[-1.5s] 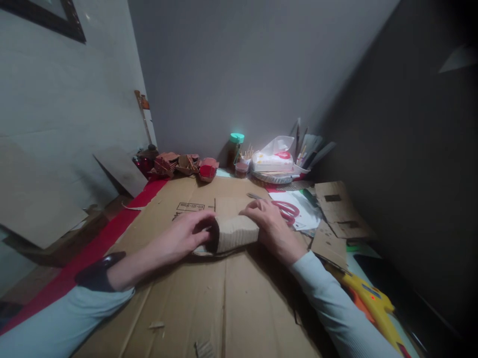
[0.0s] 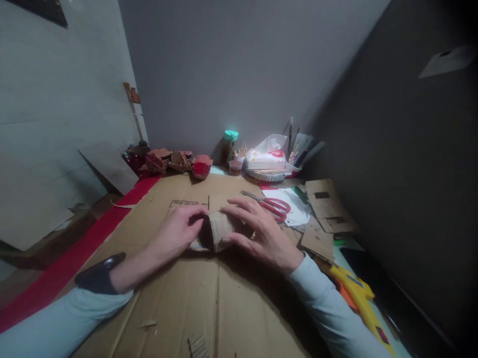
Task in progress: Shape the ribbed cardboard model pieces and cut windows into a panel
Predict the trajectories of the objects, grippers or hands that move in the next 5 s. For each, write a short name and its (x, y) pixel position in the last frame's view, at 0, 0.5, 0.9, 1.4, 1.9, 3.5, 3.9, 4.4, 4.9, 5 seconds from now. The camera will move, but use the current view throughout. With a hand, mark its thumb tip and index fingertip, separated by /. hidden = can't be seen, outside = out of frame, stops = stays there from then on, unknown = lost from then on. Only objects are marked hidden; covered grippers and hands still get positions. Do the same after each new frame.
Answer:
plain ribbed cardboard strip: (220, 230) (220, 229) (220, 230) (220, 231) (224, 229) (238, 210) (221, 236) (231, 276) (235, 292) (242, 302)
cardboard boat hull: (205, 246) (207, 249) (208, 248) (210, 248) (210, 245) (223, 220) stops
right hand: (224, 238)/(221, 211) (224, 236)/(224, 211) (224, 241)/(221, 215) (233, 227)/(222, 217) (240, 221)/(230, 209) (266, 214)/(266, 184) (254, 239)/(255, 198) (241, 259)/(236, 229) (255, 266)/(235, 240) (261, 269)/(245, 239)

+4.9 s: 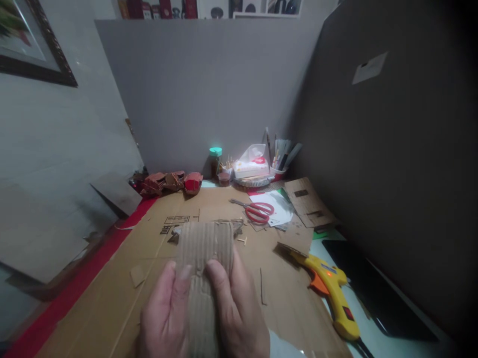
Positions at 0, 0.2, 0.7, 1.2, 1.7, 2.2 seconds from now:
plain ribbed cardboard strip: (204, 283) (208, 290) (210, 311) (212, 322) (222, 327) (216, 320)
left hand: (188, 265)/(186, 262) (193, 265)/(196, 269) (197, 273)/(202, 268) (216, 303)/(209, 288) (224, 328)/(216, 299) (221, 317)/(207, 291)
right hand: (212, 259)/(204, 242) (218, 260)/(213, 241) (219, 276)/(216, 255) (218, 320)/(217, 299) (233, 286)/(226, 298) (225, 305)/(224, 315)

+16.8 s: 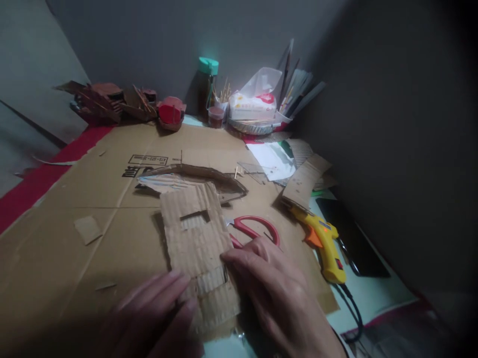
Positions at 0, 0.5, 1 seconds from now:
left hand: (175, 334)/(188, 314) (176, 337)/(195, 307) (178, 350)/(192, 311)
right hand: (244, 269)/(223, 261) (246, 277)/(227, 260) (240, 289)/(223, 269)

